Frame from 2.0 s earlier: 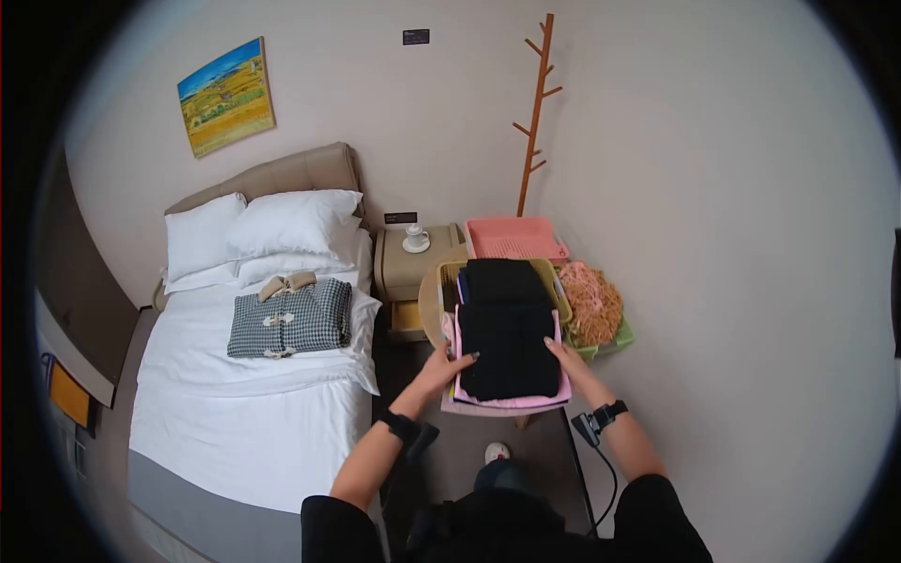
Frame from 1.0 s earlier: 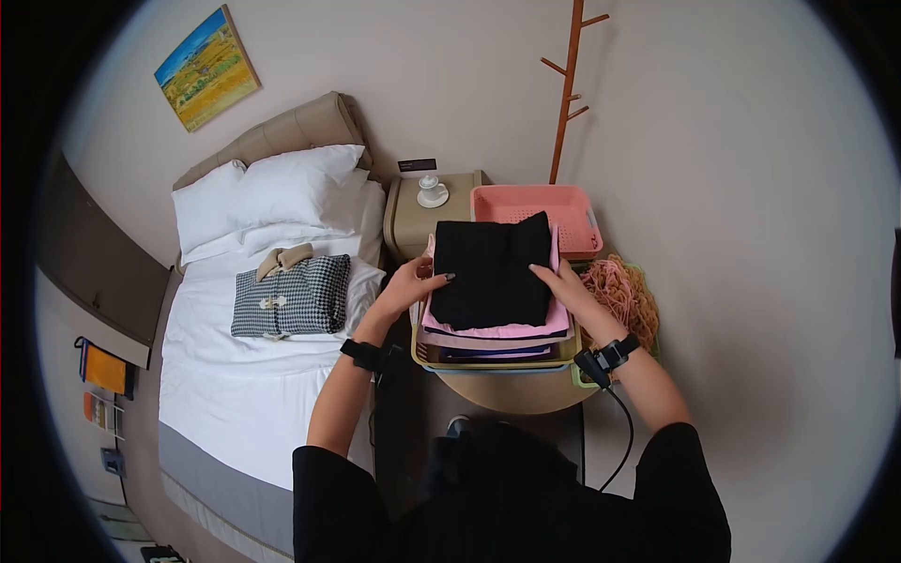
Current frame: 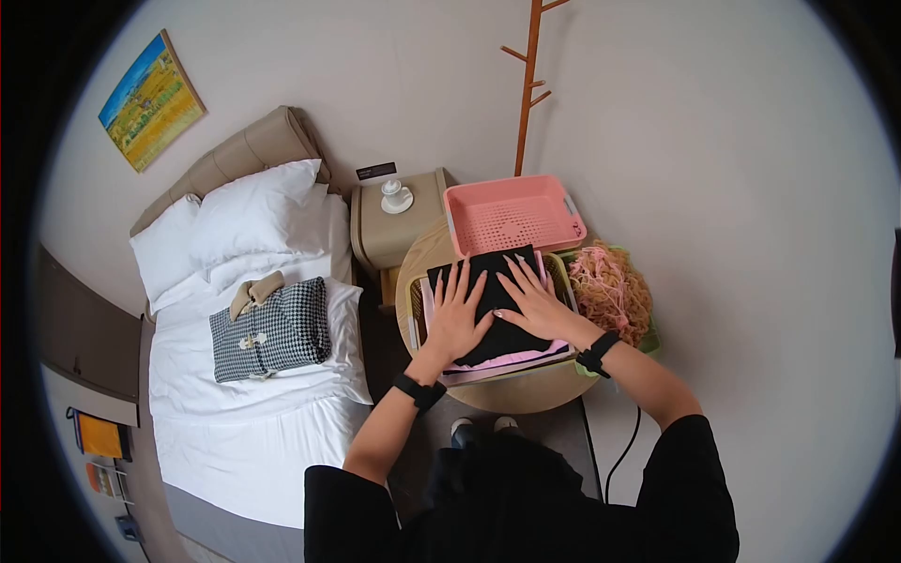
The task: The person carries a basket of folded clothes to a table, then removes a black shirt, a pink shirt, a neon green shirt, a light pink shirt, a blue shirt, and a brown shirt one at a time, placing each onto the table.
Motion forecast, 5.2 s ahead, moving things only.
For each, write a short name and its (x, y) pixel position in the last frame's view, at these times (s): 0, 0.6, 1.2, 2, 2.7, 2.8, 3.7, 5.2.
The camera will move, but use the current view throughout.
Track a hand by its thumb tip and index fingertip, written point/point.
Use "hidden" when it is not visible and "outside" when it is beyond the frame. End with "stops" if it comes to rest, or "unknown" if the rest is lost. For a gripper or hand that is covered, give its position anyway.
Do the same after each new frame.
yellow plastic basket: (493, 318) (493, 318) (493, 320) (473, 321) (359, 556) outside outside hidden
folded black shirt: (489, 304) (489, 304) (490, 303) (474, 309) (346, 551) outside outside hidden
folded pink shirt: (500, 362) (500, 362) (502, 357) (505, 368) outside outside outside hidden
left hand: (492, 313)/(483, 273) (493, 312)/(486, 274) (411, 339)/(400, 348) (400, 363)/(395, 377) outside outside outside unknown
right hand: (499, 315)/(503, 272) (506, 315)/(507, 276) (576, 313)/(589, 309) (552, 285)/(559, 283) (361, 495)/(366, 481) (349, 532)/(351, 516) outside unknown

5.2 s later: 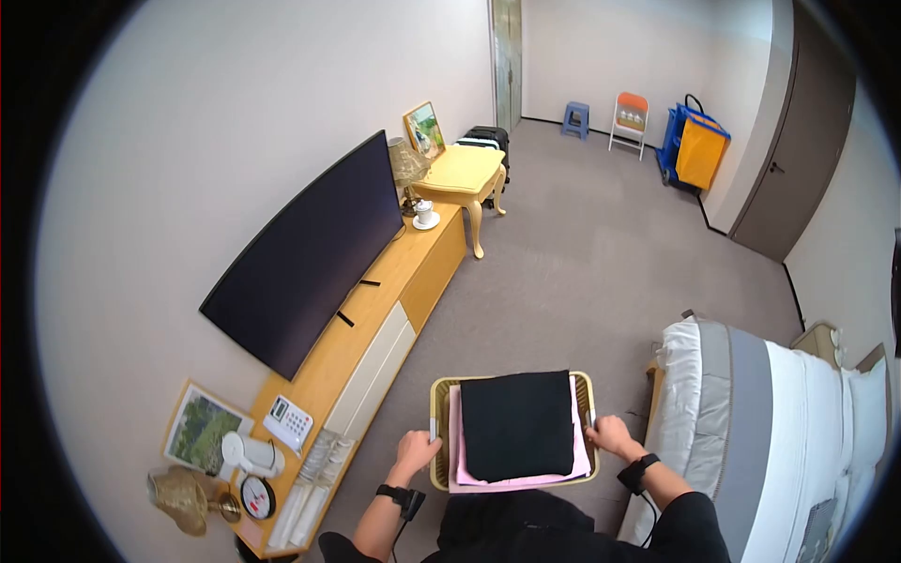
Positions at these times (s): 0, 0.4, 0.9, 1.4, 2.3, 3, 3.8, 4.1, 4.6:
yellow plastic basket: (514, 431) (504, 303) (528, 211) (516, 163) (488, 140) (482, 147) (476, 135) stops
folded black shirt: (518, 425) (505, 277) (529, 186) (517, 142) (485, 127) (480, 139) (475, 122) (471, 122) (480, 133)
folded pink shirt: (524, 479) (499, 350) (532, 241) (522, 182) (504, 144) (494, 144) (476, 130) (467, 132) (470, 144)
left hand: (438, 439)/(431, 448) (442, 286)/(434, 295) (483, 202)/(477, 210) (482, 157)/(477, 163) (473, 146)/(472, 150) (476, 160)/(477, 164) (487, 141)/(494, 142) (492, 137)/(497, 138) (497, 141)/(504, 140)
right hand: (585, 430)/(597, 433) (564, 314)/(576, 324) (573, 210)/(582, 217) (550, 161)/(558, 165) (503, 130)/(507, 131) (491, 138)/(493, 138) (468, 126)/(467, 126) (462, 126)/(461, 126) (471, 111)/(468, 112)

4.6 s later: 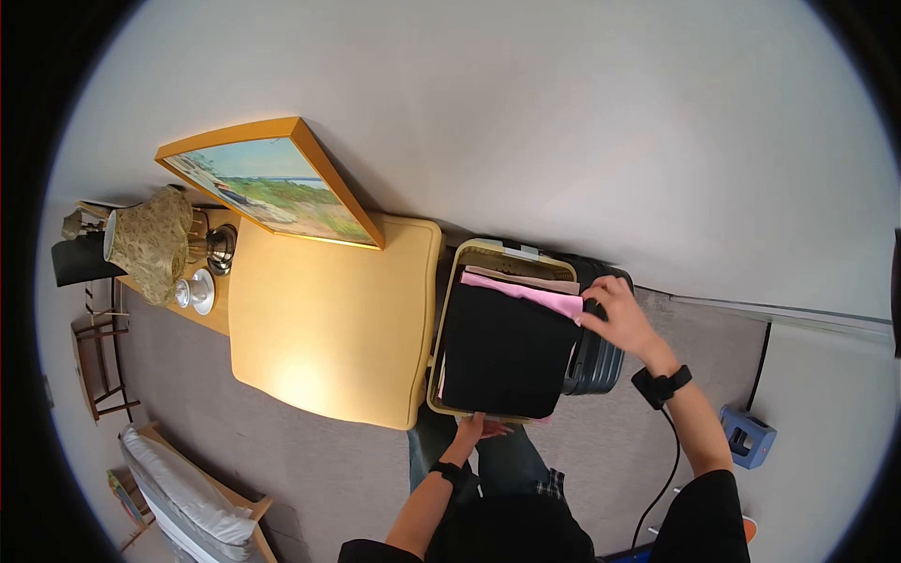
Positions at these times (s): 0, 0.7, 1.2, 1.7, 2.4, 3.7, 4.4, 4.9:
folded black shirt: (507, 349) (508, 351) (500, 356) (434, 389) (303, 339) (274, 285) stops
folded pink shirt: (528, 293) (512, 343) stops
left hand: (482, 404)/(497, 420) (446, 357)/(444, 361) (455, 359)/(455, 362) (388, 387)/(405, 384) (263, 332)/(265, 325) (296, 342)/(296, 314) (453, 360)/(447, 359) (462, 369)/(449, 367)
right hand: (579, 321)/(586, 298) (548, 346)/(573, 329) (517, 388)/(545, 382) (454, 410)/(458, 393) (306, 349)/(332, 340) (500, 384)/(506, 364) (561, 317)/(568, 288) (551, 372)/(571, 369)

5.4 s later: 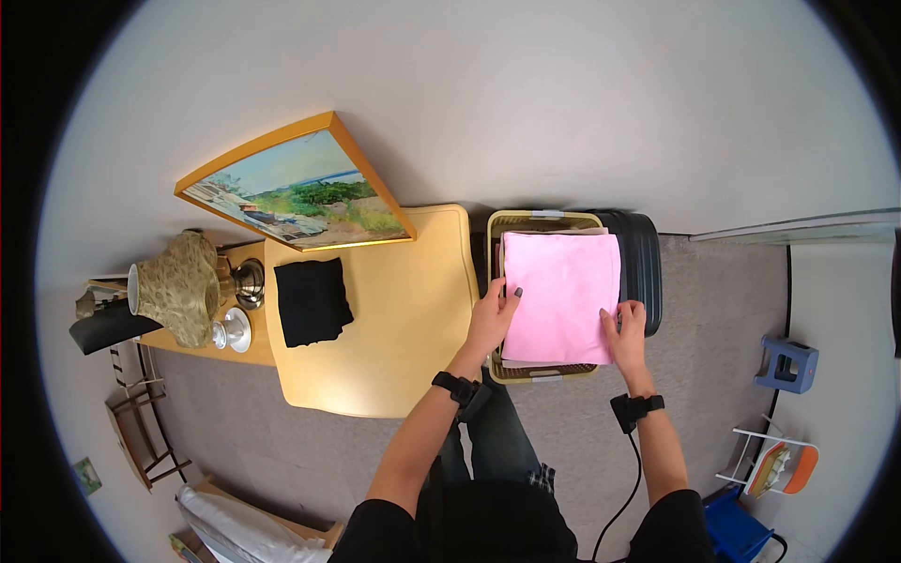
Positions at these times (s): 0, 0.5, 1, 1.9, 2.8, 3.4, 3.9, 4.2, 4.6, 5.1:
folded pink shirt: (560, 298) (565, 299) (559, 302) (438, 354) (303, 303) (307, 304) (319, 301) (317, 297) (316, 297) (308, 296)
left hand: (518, 295)/(510, 288) (535, 293)/(525, 280) (529, 304)/(529, 287) (403, 363)/(407, 338) (264, 321)/(255, 299) (283, 342)/(276, 322) (302, 347)/(294, 333) (283, 336)/(285, 320) (277, 299)/(277, 300) (285, 302)/(274, 282)
right hand: (603, 315)/(618, 311) (599, 317)/(615, 310) (611, 350)/(619, 344) (465, 383)/(468, 368) (323, 329)/(332, 310) (336, 321)/(341, 317) (333, 315)/(350, 305) (324, 323)/(344, 324) (335, 289)/(347, 291) (332, 290)/(342, 287)

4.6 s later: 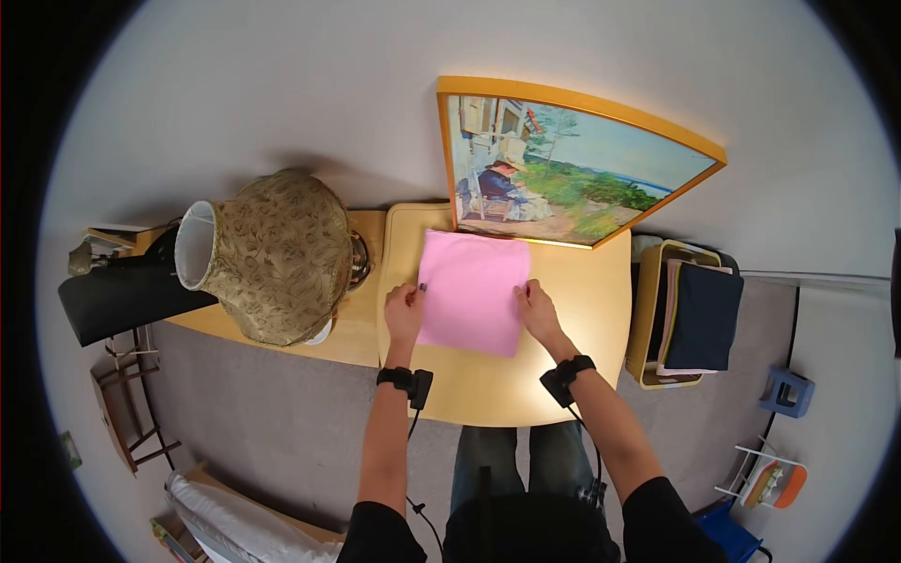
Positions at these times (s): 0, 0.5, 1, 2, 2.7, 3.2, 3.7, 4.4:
left hand: (418, 288)/(415, 290) (448, 296)/(441, 269) (515, 311)/(515, 272) (467, 348)/(504, 325) (505, 313)/(496, 277) (501, 326)/(496, 288) (635, 377)/(644, 356) (675, 367)/(664, 373)
right hand: (518, 288)/(525, 291) (518, 289)/(522, 286) (623, 360)/(626, 349) (708, 337)/(719, 320) (693, 339)/(702, 318) (698, 343)/(707, 321) (716, 295)/(716, 275) (719, 293)/(722, 273)

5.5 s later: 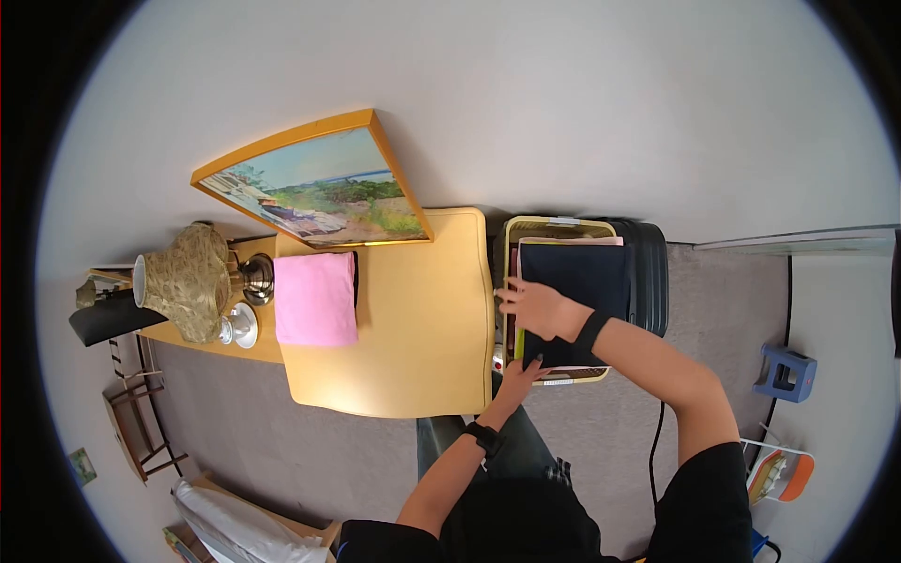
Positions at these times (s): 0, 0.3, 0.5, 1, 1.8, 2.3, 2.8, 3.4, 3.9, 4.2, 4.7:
folded navy shirt: (574, 305) (574, 304) (572, 305) (563, 295) (460, 340) (300, 301) (290, 294) (297, 298) stops
left hand: (539, 356)/(542, 365) (539, 359)/(541, 364) (538, 358)/(542, 357) (500, 287)/(509, 287) (412, 315)/(410, 314) (270, 293)/(269, 291) (262, 302)/(262, 296) (268, 302)/(267, 296) (281, 305)/(274, 278) (303, 299)/(288, 270) (305, 306)/(300, 278)
right hand: (535, 326)/(529, 325) (568, 259)/(555, 250) (580, 267)/(575, 251) (610, 285)/(619, 273) (509, 334)/(523, 324) (329, 304)/(340, 294) (323, 292)/(330, 272) (336, 307)/(337, 282) (310, 309)/(309, 280) (299, 311)/(300, 278) (311, 310)/(322, 281)

